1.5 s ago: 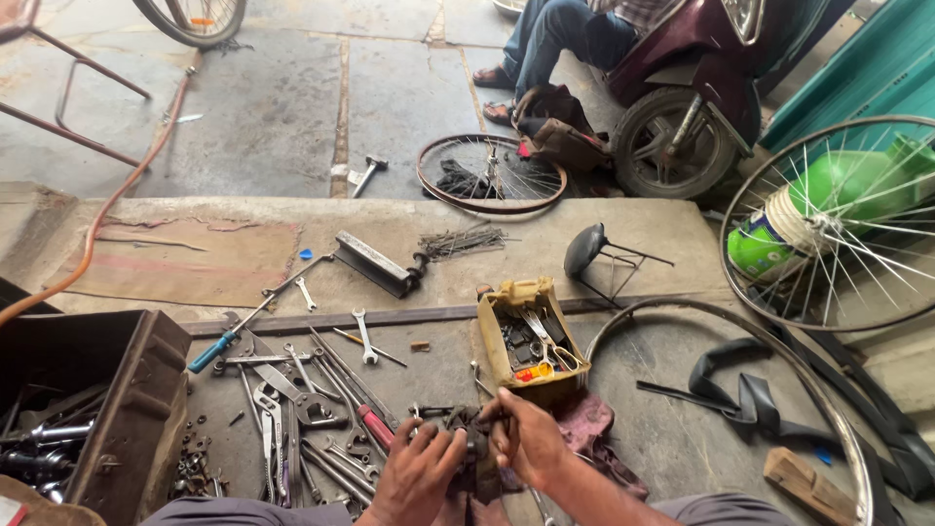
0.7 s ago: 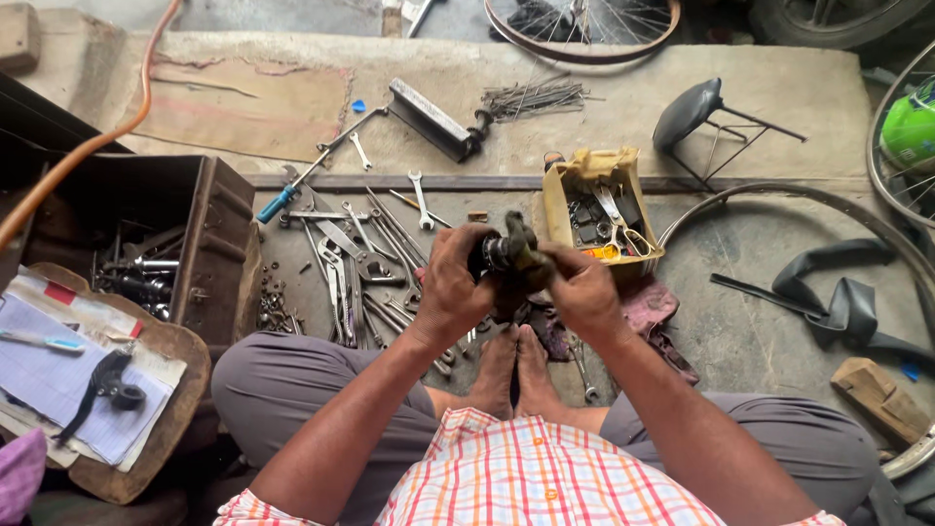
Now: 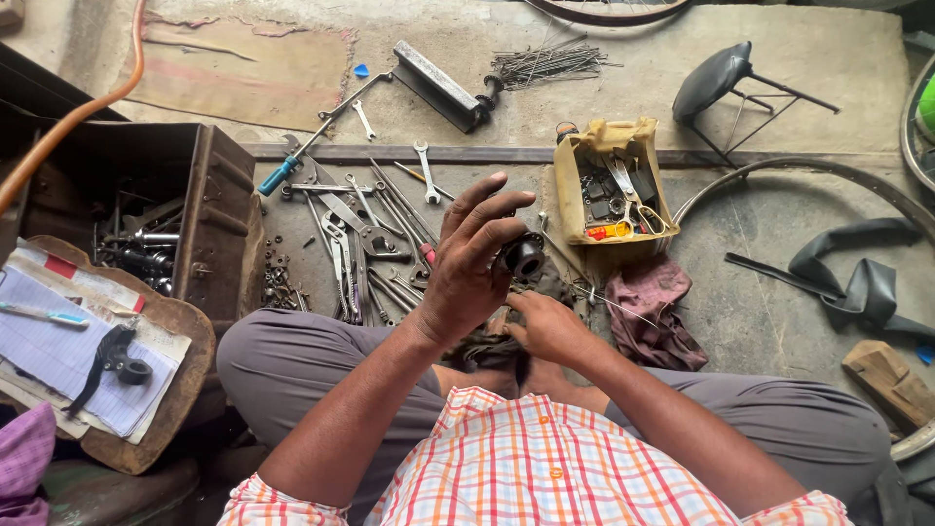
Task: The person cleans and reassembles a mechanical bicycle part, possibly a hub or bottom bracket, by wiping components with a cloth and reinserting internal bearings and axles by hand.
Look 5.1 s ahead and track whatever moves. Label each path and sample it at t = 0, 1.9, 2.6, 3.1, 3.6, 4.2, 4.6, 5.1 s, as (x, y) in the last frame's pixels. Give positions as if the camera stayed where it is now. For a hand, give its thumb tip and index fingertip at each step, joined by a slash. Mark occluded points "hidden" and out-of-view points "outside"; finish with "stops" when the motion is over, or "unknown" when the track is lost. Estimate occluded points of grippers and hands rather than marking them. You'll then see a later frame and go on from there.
black cylindrical bicycle hub part: (522, 259) (488, 230) (463, 240) (482, 239) (469, 252) (502, 241) (530, 250) (542, 268)
dark greasy rag: (494, 339) (552, 237) (551, 256) (549, 273) (532, 281) (515, 231) stops
bent wire spoke: (625, 310) hidden hidden hidden (609, 267) (660, 228) (690, 208) (603, 195)
left hand: (524, 250)/(520, 228) (518, 232)/(513, 220) (494, 238)/(484, 231) (501, 248)/(490, 239) (496, 253)/(495, 248) (503, 247)/(496, 227) (518, 263)/(524, 232) (531, 270)/(543, 248)
right hand: (511, 327)/(504, 296) (536, 267)/(532, 263) (559, 270)/(559, 258) (553, 287)/(550, 269) (584, 264)/(566, 251) (619, 228)/(609, 231) (600, 236)/(598, 230) (562, 244)/(569, 234)

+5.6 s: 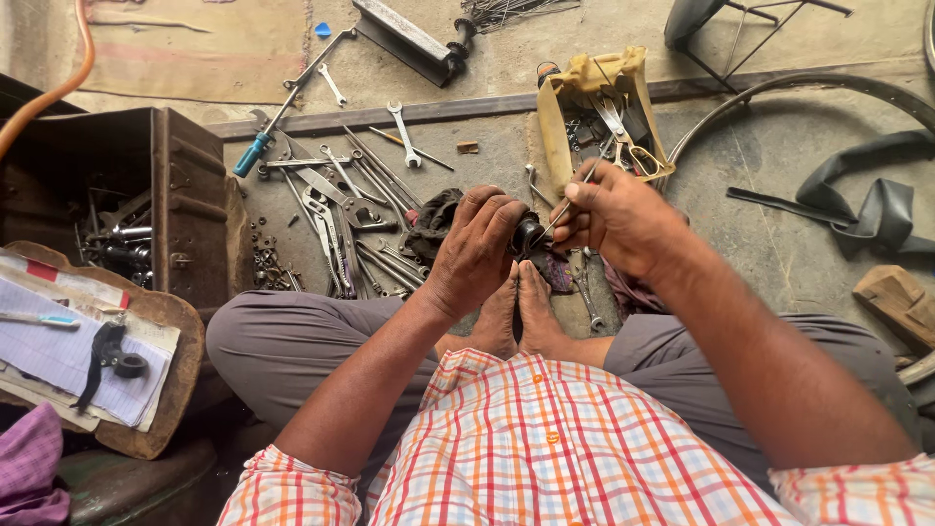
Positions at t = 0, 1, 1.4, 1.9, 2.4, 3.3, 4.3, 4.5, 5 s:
black cylindrical bicycle hub part: (526, 234) (507, 219) (501, 219) (512, 218) (521, 223) (524, 272) (462, 245) (475, 235) (497, 240)
dark greasy rag: (438, 226) (438, 226) (438, 226) (438, 226) (438, 226) (438, 226) (438, 226) (519, 212) (506, 202)
bent wire spoke: (587, 178) (565, 213) (645, 218) (626, 231) (626, 270) (606, 210) (598, 212) (587, 213) (586, 210)
left hand: (515, 238)/(523, 204) (522, 229)/(506, 201) (527, 227)/(496, 212) (530, 229)/(498, 216) (533, 236)/(524, 221) (550, 317)/(561, 270) (472, 255)/(458, 244) (492, 248)/(484, 233) (507, 249)/(499, 226)
right hand: (567, 188)/(570, 187) (573, 206)/(570, 204) (590, 208)/(596, 204) (564, 213)/(570, 208) (568, 229)/(577, 227) (607, 209)/(600, 209) (566, 221)/(570, 224) (549, 228)/(554, 230) (548, 222)/(551, 224)

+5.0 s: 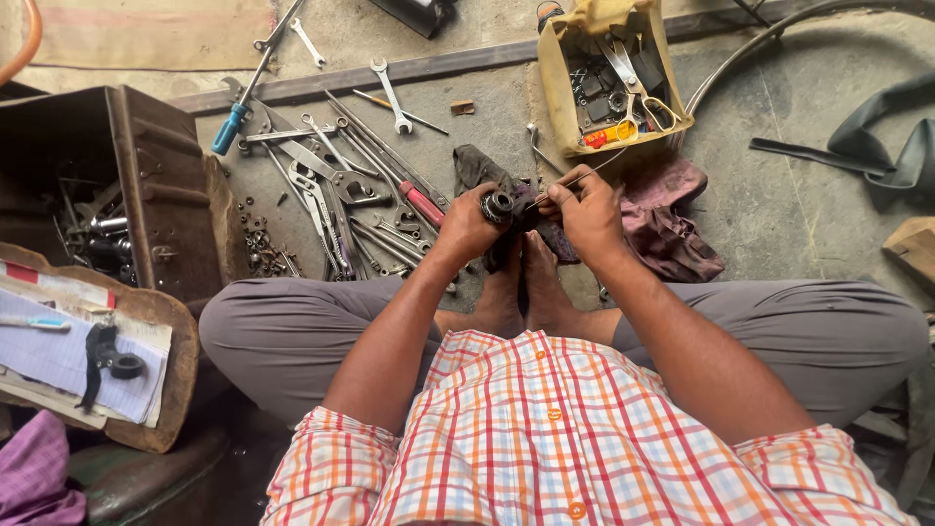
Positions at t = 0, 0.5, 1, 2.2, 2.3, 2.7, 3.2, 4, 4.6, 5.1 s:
black cylindrical bicycle hub part: (497, 207) (461, 192) (486, 200) (538, 233) (537, 235) (531, 236) (505, 200) (530, 235) (512, 213) (460, 210)
bent wire spoke: (592, 171) (612, 160) (636, 152) (584, 178) (573, 172) (567, 173) (599, 201) (573, 222) (652, 165) (656, 154)
left hand: (508, 217)/(499, 192) (487, 207)/(485, 193) (503, 203)/(487, 187) (521, 223)/(527, 211) (526, 227)/(531, 213) (524, 236)/(525, 212) (515, 217)/(502, 186) (535, 245)/(532, 221) (520, 223)/(500, 200) (474, 218)/(461, 208)
right hand: (551, 187)/(554, 188) (569, 174)/(571, 172) (580, 165)/(584, 162) (564, 188)/(568, 188) (557, 200)/(560, 196) (555, 182)/(558, 179) (576, 195)/(580, 196) (547, 208)/(542, 198) (618, 168)/(623, 167) (608, 156)/(617, 153)

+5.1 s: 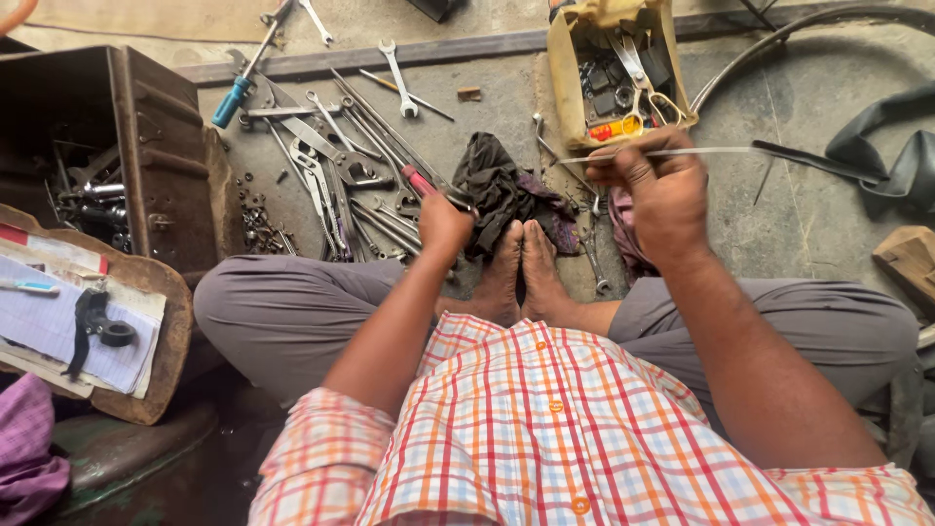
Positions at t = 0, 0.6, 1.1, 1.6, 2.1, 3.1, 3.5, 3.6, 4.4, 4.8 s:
black cylindrical bicycle hub part: (459, 203) (454, 187) (470, 186) (458, 177) (472, 176) (446, 166) (506, 191) (512, 201) (533, 214) (531, 228)
dark greasy rag: (494, 184) (506, 190) (518, 198) (525, 199) (520, 204) (502, 188) stops
bent wire spoke: (665, 152) (608, 174) (607, 179) (611, 177) (613, 159) (637, 153) (669, 172) (652, 191) (605, 167) (561, 178)
left hand: (473, 211)/(460, 200) (474, 195)/(463, 193) (497, 200)/(493, 192) (493, 187)/(491, 169) (502, 189)/(506, 173) (470, 181)/(450, 183) (500, 207)/(504, 180) (502, 216)/(508, 185) (521, 210)/(526, 191) (516, 229)/(522, 214)
right hand: (616, 152)/(626, 149) (557, 172)/(560, 177) (558, 173)/(562, 178) (575, 170)/(582, 171) (578, 156)/(578, 161) (602, 150)/(594, 154) (576, 181)/(581, 177) (556, 195)/(564, 187) (574, 181)/(571, 193) (552, 196)/(559, 196)

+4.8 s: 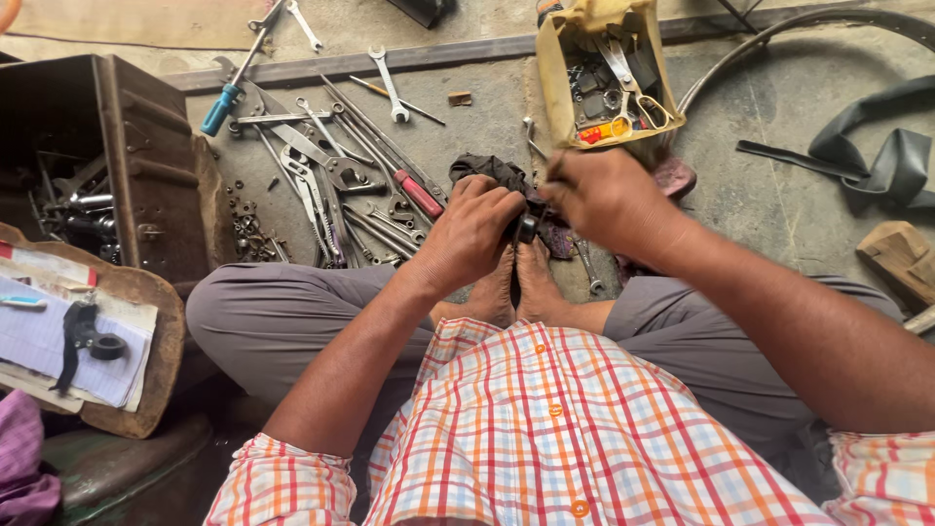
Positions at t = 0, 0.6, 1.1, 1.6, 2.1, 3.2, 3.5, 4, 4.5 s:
black cylindrical bicycle hub part: (526, 225) (500, 208) (522, 215) (525, 194) (466, 183) (449, 168) (446, 167) (452, 169) (464, 170)
dark greasy rag: (492, 175) (492, 175) (492, 175) (492, 175) (492, 175) (499, 190) (496, 190) (498, 192) (508, 199)
bent wire spoke: (555, 175) (596, 156) (568, 164) (608, 180) (666, 140) (574, 202) (530, 234) (581, 152) (598, 153)
left hand: (511, 226)/(517, 212) (503, 225)/(497, 193) (510, 234)/(509, 207) (512, 193)/(511, 170) (490, 193)/(468, 175) (475, 172)/(478, 173) (473, 173)/(478, 173) (476, 178)/(481, 176) (488, 186)/(490, 183)
right hand: (547, 193)/(553, 193) (553, 180)/(550, 190) (540, 194)/(552, 187) (564, 185)/(557, 202) (617, 141)/(604, 149) (535, 189)/(536, 179) (530, 226)/(518, 206) (547, 158)/(542, 165) (561, 154)/(560, 163)

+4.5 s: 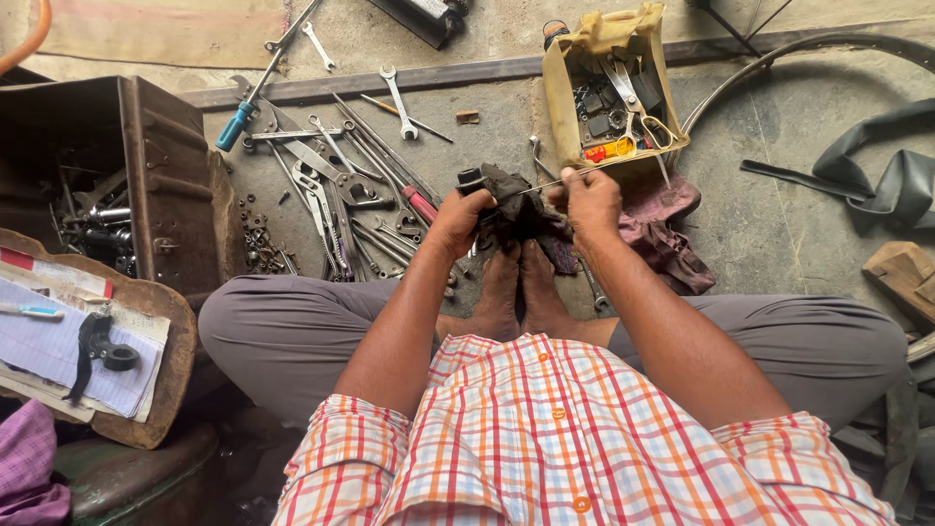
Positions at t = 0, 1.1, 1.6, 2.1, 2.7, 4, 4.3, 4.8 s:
black cylindrical bicycle hub part: (470, 183) (523, 202) (522, 207) (507, 184) (516, 190) (467, 88) (461, 115) (446, 130)
bent wire spoke: (599, 167) (571, 214) (588, 180) (651, 157) hidden (631, 178) (641, 175) (640, 164)
left hand: (493, 198)/(495, 195) (519, 207)/(518, 185) (520, 205)/(522, 187) (520, 199)/(500, 170) (501, 196)/(506, 179) (464, 116)/(450, 91) (462, 128)/(457, 104) (441, 135)/(441, 116)
right hand: (564, 168)/(563, 176) (534, 194)/(542, 186) (563, 186)/(565, 197) (598, 154)/(588, 162) (552, 201)/(555, 193) (585, 178)/(584, 188) (592, 169)/(593, 179) (589, 153)/(590, 161)

